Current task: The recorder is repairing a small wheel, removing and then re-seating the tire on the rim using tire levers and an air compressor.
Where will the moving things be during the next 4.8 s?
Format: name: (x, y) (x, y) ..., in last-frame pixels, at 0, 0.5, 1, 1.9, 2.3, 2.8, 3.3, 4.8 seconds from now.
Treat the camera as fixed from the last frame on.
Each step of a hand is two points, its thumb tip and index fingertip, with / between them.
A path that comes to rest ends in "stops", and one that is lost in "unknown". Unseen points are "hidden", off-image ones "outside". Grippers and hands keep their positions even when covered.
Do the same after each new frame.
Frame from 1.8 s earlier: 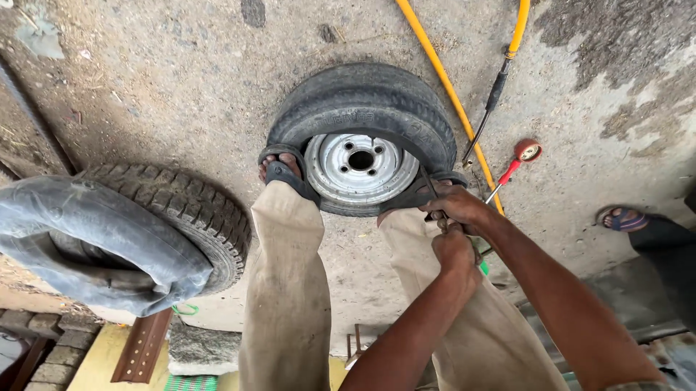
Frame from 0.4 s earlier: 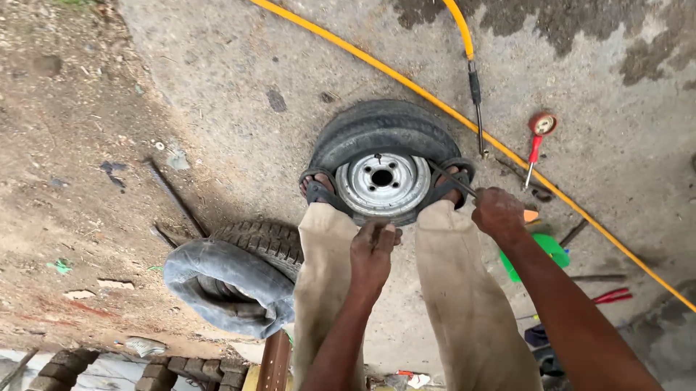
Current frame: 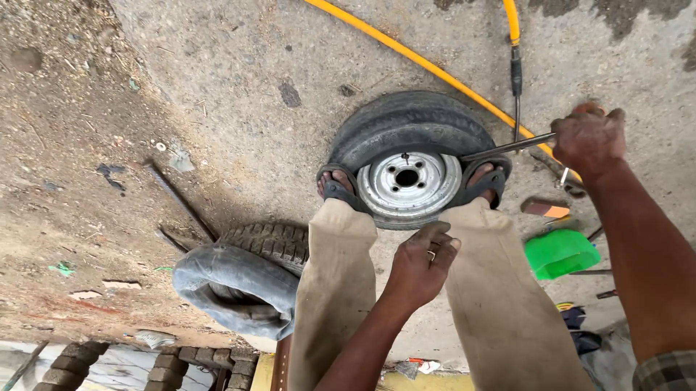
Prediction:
steel tire lever: (520, 144) (505, 144) (503, 138) (502, 169) (407, 227) (396, 205) stops
left hand: (451, 242)/(443, 226) (429, 225)/(423, 215) (428, 226)/(421, 211) (424, 225)/(418, 214) (395, 223)/(384, 222) (382, 182)/(380, 180) (382, 178)/(381, 181) (412, 216)/(390, 205)
right hand: (563, 144)/(561, 141) (532, 139)/(532, 133) (525, 124)/(533, 127) (540, 177)/(545, 172) (424, 260)/(421, 261) (414, 234)/(412, 236) (410, 231)/(409, 231) (401, 232)/(394, 240)

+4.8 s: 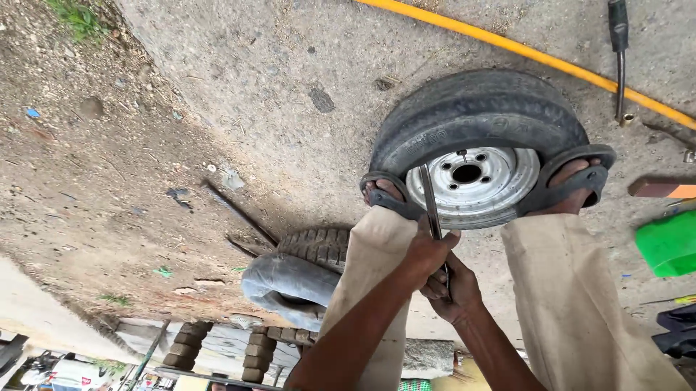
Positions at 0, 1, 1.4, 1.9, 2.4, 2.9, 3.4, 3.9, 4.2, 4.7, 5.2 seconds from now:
steel tire lever: (434, 217) (381, 175) (379, 146) (396, 142) (394, 179) (458, 305) (494, 290) (456, 200) (451, 200) (450, 206) (450, 206)
left hand: (460, 230)/(434, 212) (375, 141)/(379, 162) (365, 132)/(366, 120) (379, 116)/(374, 112) (388, 107)/(384, 106) (486, 298)/(496, 280) (504, 390)/(505, 368) (454, 244)/(459, 251) (440, 234)/(442, 239) (442, 231)/(443, 235) (446, 242)/(456, 254)
right hand: (447, 248)/(438, 258) (381, 170)/(362, 166) (383, 121)/(355, 126) outside outside outside (489, 233)/(479, 231) (455, 182)/(448, 186) (454, 183)/(447, 187) (457, 182)/(451, 187) (437, 224)/(461, 192)

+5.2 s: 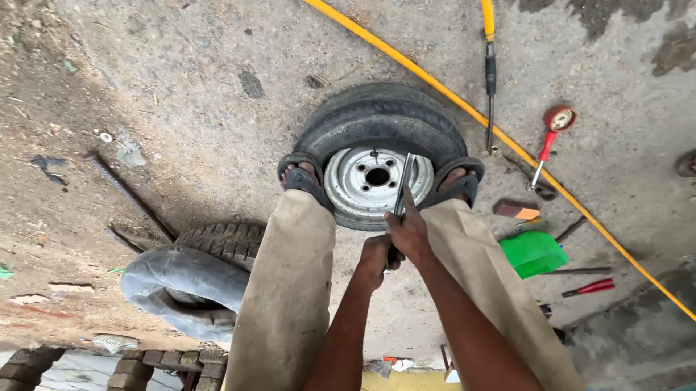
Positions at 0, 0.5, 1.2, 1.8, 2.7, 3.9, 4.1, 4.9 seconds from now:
steel tire lever: (401, 201) (414, 219) (456, 217) (454, 143) (456, 124) (509, 295) (472, 270) (389, 225)
left hand: (394, 238)/(404, 250) (419, 239)/(433, 251) (462, 208)/(483, 211) (488, 101)/(519, 108) outside/(290, 380) outside outside (382, 179)/(371, 179)
right hand: (389, 218)/(413, 188) (408, 231)/(414, 194) (438, 218)/(419, 198) (508, 126)/(514, 114) (477, 94)/(485, 99) (574, 328)/(565, 320) (521, 306)/(518, 290) (402, 268)/(403, 246)

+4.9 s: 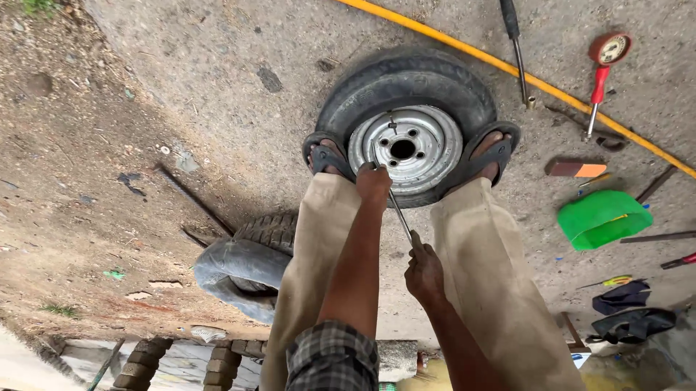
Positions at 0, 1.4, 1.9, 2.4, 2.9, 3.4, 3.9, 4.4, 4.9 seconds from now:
steel tire lever: (399, 214) (396, 175) (395, 173) (389, 170) outside outside outside outside outside
left hand: (388, 166)/(379, 168) (378, 154)/(380, 146) (376, 153)/(378, 144) (369, 145)/(373, 141) outside outside outside outside outside
right hand: (415, 258)/(413, 234) (407, 205)/(403, 214) (406, 200)/(401, 210) (397, 201)/(399, 208) outside outside outside outside outside

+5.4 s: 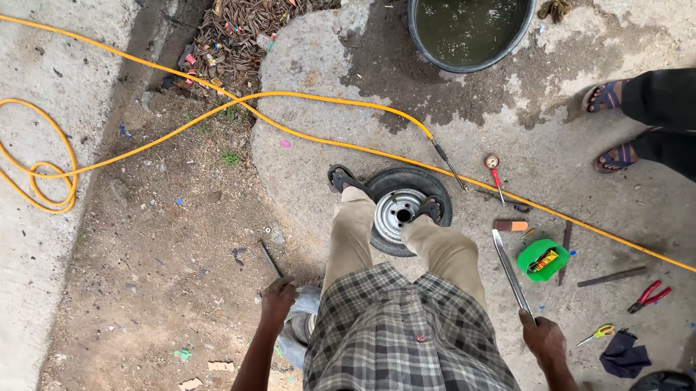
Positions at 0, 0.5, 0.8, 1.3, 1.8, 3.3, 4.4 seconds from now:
steel tire lever: (512, 277) (513, 259) (525, 258) (520, 264) (523, 263) (502, 308) outside
left hand: (294, 286)/(294, 281) (300, 288)/(299, 282) (317, 290)/(315, 285) (339, 271)/(339, 267) (332, 269)/(332, 264) (359, 315)/(353, 303) outside
right hand: (522, 310)/(530, 330) (526, 288)/(536, 303) (537, 286)/(546, 304) (536, 293)/(549, 313) (538, 291)/(552, 308) (517, 343)/(521, 346) outside

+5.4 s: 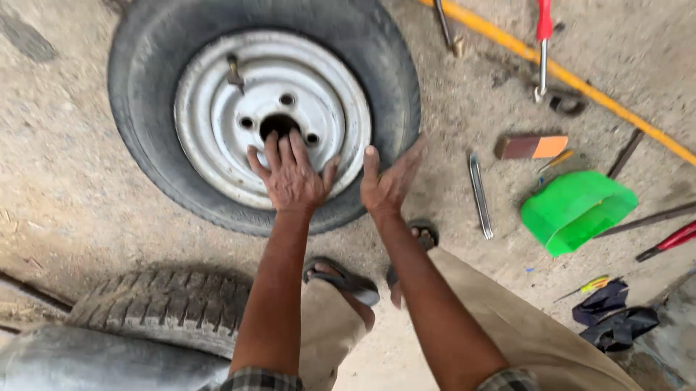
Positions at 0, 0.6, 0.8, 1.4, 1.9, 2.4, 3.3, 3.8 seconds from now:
small wheel with black tire and silver rim: (274, 117) (173, 222) (202, 240) (214, 270) (217, 191) (216, 161) (192, 133) (204, 114)
left hand: (334, 159)/(293, 130) (324, 144)/(271, 114) (326, 147)/(268, 112) (308, 170)/(277, 158) (123, 81)/(162, 57) (151, 162)/(85, 187) (148, 168)/(52, 191) (142, 160)/(33, 187)
right hand: (369, 150)/(423, 133) (358, 119)/(433, 102) (387, 129)/(429, 111) (364, 129)/(384, 78) (343, 68)/(411, 4) (319, 96)/(402, 21) (267, 171)/(282, 160) (243, 194)/(251, 172)

